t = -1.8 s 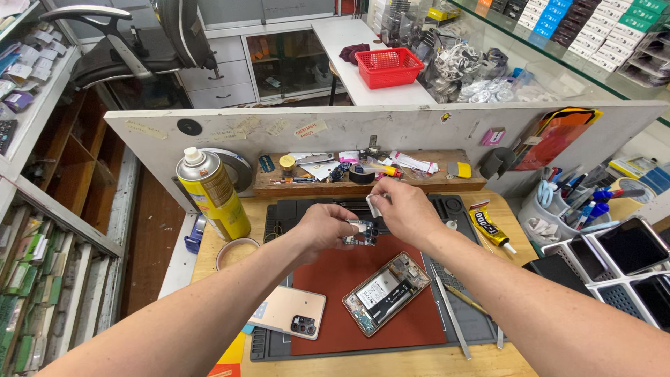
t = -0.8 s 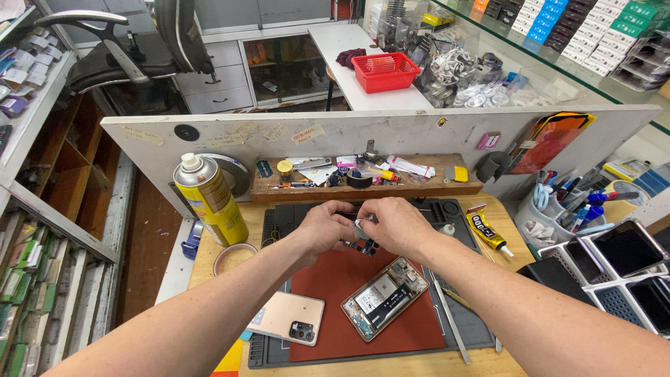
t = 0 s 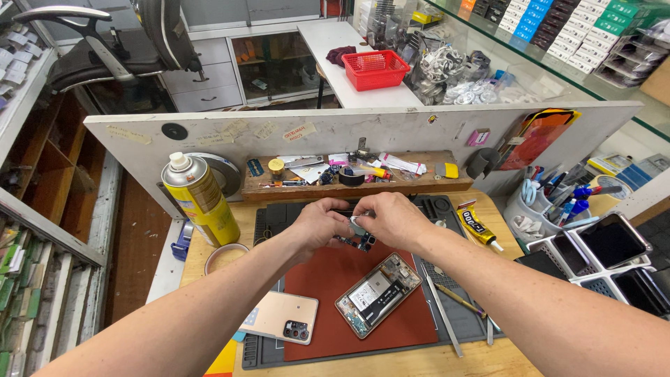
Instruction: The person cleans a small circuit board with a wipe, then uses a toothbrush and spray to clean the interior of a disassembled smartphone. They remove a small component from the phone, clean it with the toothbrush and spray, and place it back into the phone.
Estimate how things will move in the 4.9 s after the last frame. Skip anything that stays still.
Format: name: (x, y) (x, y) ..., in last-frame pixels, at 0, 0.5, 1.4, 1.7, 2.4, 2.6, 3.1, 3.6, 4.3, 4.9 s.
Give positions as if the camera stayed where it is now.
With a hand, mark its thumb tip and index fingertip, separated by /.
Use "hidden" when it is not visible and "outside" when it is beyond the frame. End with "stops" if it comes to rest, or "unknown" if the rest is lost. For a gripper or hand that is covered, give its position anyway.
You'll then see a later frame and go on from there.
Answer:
small circuit board: (360, 238) (363, 239) (358, 239) (360, 234) (375, 249) (379, 255) (372, 245) (366, 241) (369, 240) (360, 239)
white wipe: (357, 224) (361, 226) (355, 225) (368, 216) (377, 233) (381, 239) (373, 228) (379, 214) (371, 224) (366, 228)
left hand: (351, 234)/(346, 207) (354, 236)/(350, 207) (350, 233)/(346, 207) (350, 228)/(347, 207) (364, 241)/(364, 217) (369, 245)/(369, 221) (363, 235)/(362, 208) (356, 234)/(355, 209) (357, 230)/(355, 206) (352, 232)/(350, 207)
right hand: (359, 221)/(358, 216) (362, 222)/(361, 219) (359, 221)/(358, 218) (366, 214)/(364, 211) (375, 232)/(374, 229) (380, 237)/(380, 233) (373, 224)/(373, 220) (375, 208)/(376, 208) (368, 220)/(369, 220) (367, 225)/(367, 225)

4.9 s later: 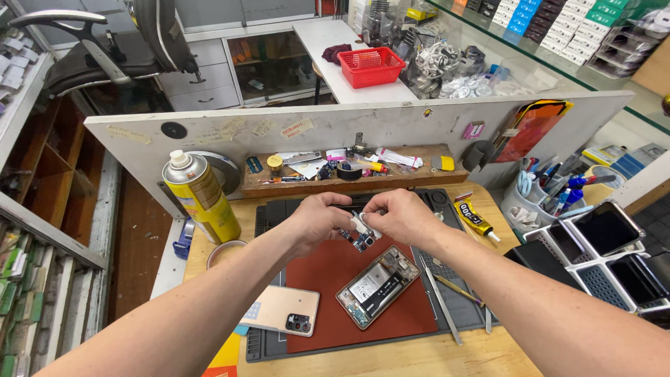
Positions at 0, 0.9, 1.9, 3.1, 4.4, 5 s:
small circuit board: (360, 234) (354, 230) (325, 225) (345, 223) (316, 218) (331, 216)
white wipe: (365, 222) (394, 218) (375, 229) (357, 239) (353, 230) (356, 229)
left hand: (351, 226)/(349, 202) (342, 226)/(338, 211) (314, 229)/(314, 224) (340, 233)/(343, 227) (310, 226)/(309, 225) (327, 226)/(326, 224)
right hand: (367, 219)/(366, 219) (390, 210)/(389, 215) (373, 222)/(372, 229) (357, 231)/(358, 237) (354, 225)/(353, 231) (358, 222)/(357, 230)

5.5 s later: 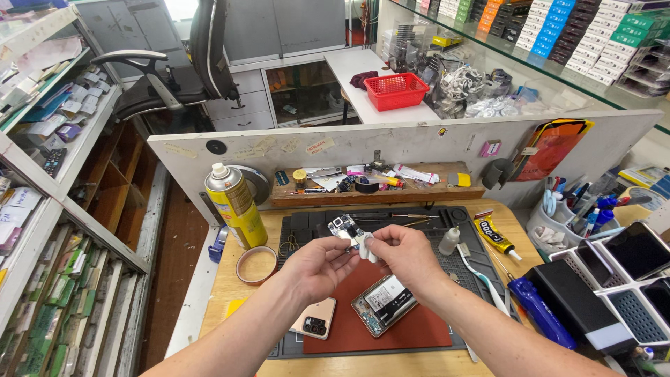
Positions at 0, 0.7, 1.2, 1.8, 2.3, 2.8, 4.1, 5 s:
small circuit board: (345, 230) (344, 238) (335, 257) (343, 251) (366, 244) (368, 243) (385, 236) (357, 232)
white wipe: (366, 246) (352, 255) (371, 263) (417, 277) (424, 278) (366, 251) (381, 257) (358, 246)
left hand: (345, 241)/(346, 241) (346, 252)/(349, 251) (333, 270)/(329, 265) (338, 253)/(338, 255) (361, 253)/(364, 250) (368, 262)/(365, 255) (381, 249)/(382, 242) (358, 246)/(355, 239)
right hand: (368, 240)/(368, 246) (358, 256)/(361, 253) (370, 257)/(371, 254) (420, 271)/(417, 273) (425, 273)/(424, 275) (372, 254)/(371, 253) (387, 257)/(387, 253) (363, 247)/(363, 243)

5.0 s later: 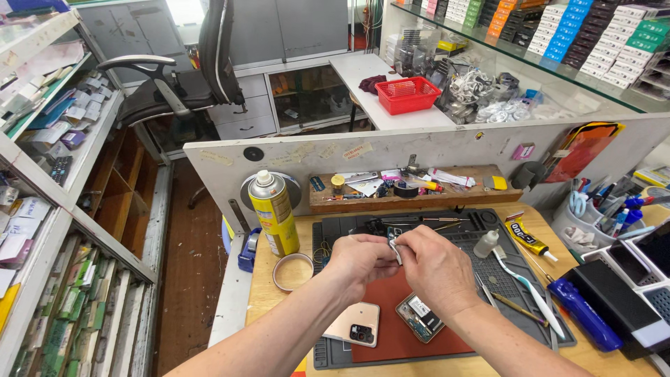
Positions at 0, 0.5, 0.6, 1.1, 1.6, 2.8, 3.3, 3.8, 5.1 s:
small circuit board: (394, 237) (391, 236) (392, 234) (382, 231) (370, 252) (362, 255) stops
white wipe: (396, 251) (391, 249) (393, 249) (418, 243) (416, 270) (484, 294) (504, 303) (531, 312) hidden
opened smartphone with exposed battery: (421, 315) (421, 315) (421, 315) (421, 315) (421, 315) (421, 315) (421, 315) (444, 298) (435, 287)
left hand: (392, 251)/(387, 243) (392, 253)/(387, 246) (392, 250)/(387, 242) (370, 241)/(368, 233) (360, 264)/(356, 254) (343, 267)/(347, 263) (378, 288)/(376, 279) (443, 337)/(416, 289) (425, 271)/(434, 270)
right hand: (401, 252)/(400, 248) (396, 249)/(398, 245) (398, 250)/(397, 246) (414, 236)/(416, 232) (413, 262)/(413, 262) (470, 300)/(467, 302) (500, 303)/(503, 302) (525, 311)/(533, 313) (456, 284)/(441, 279)

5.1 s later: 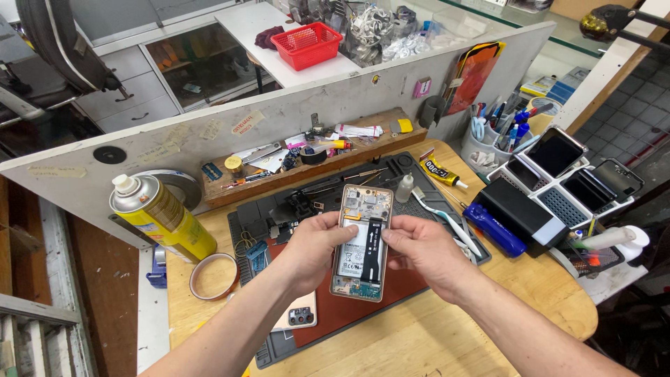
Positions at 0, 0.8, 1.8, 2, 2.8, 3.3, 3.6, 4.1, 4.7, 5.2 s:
opened smartphone with exposed battery: (362, 243) (348, 251) (360, 254) (358, 255) (340, 257) (329, 254) (327, 258) (333, 261) (321, 258) (324, 253)
white and teal toothbrush: (445, 219) (445, 219) (445, 219) (432, 209) (391, 182) (372, 186) (360, 201) (361, 207) (358, 219) (344, 237)
left hand: (355, 228)/(363, 224) (338, 235)/(345, 227) (350, 237)/(356, 231) (350, 239)/(357, 228) (342, 231)/(349, 225) (332, 228)/(340, 221) (331, 231)/(340, 223) (337, 236)/(346, 227) (322, 234)/(326, 222) (321, 229)/(328, 218)
right hand: (385, 232)/(372, 231) (452, 240)/(455, 237) (429, 246)/(433, 236) (444, 218)/(450, 192) (409, 195)/(395, 179) (400, 187)/(390, 176) (391, 198)/(377, 189) (393, 204)/(385, 194) (388, 208)/(376, 200) (381, 225)/(370, 215)

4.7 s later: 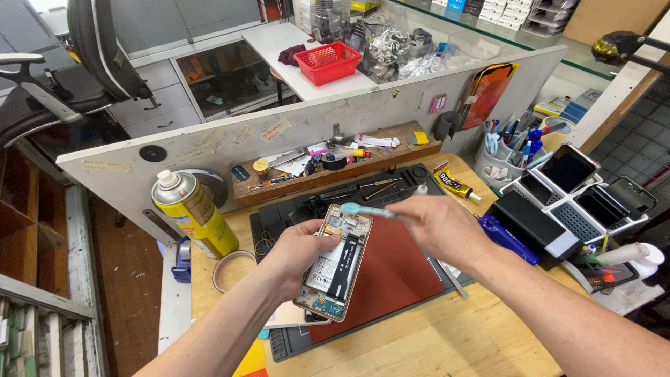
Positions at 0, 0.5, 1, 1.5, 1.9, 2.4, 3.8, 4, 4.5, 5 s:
opened smartphone with exposed battery: (334, 263) (337, 258) (337, 256) (341, 262) (343, 264) (353, 262) (254, 277) (252, 275) (254, 273) (274, 272)
white and teal toothbrush: (381, 213) (372, 227) (393, 213) (387, 235) (413, 206) (383, 224) (213, 163) (204, 172) (201, 175) (302, 179)
left hand: (336, 239)/(341, 228) (336, 233)/(343, 224) (338, 233)/(343, 224) (339, 240)/(343, 231) (343, 243)/(345, 235) (353, 248)/(355, 233) (237, 236)/(255, 237) (235, 233)/(249, 234) (241, 231)/(254, 226) (261, 232)/(277, 229)
right hand: (402, 215)/(390, 207) (394, 232)/(384, 222) (412, 220)/(403, 208) (405, 238)/(400, 230) (426, 218)/(423, 210) (406, 237)/(400, 229) (222, 172)/(195, 151) (217, 176)/(193, 162) (220, 178)/(192, 165) (302, 188)/(288, 169)

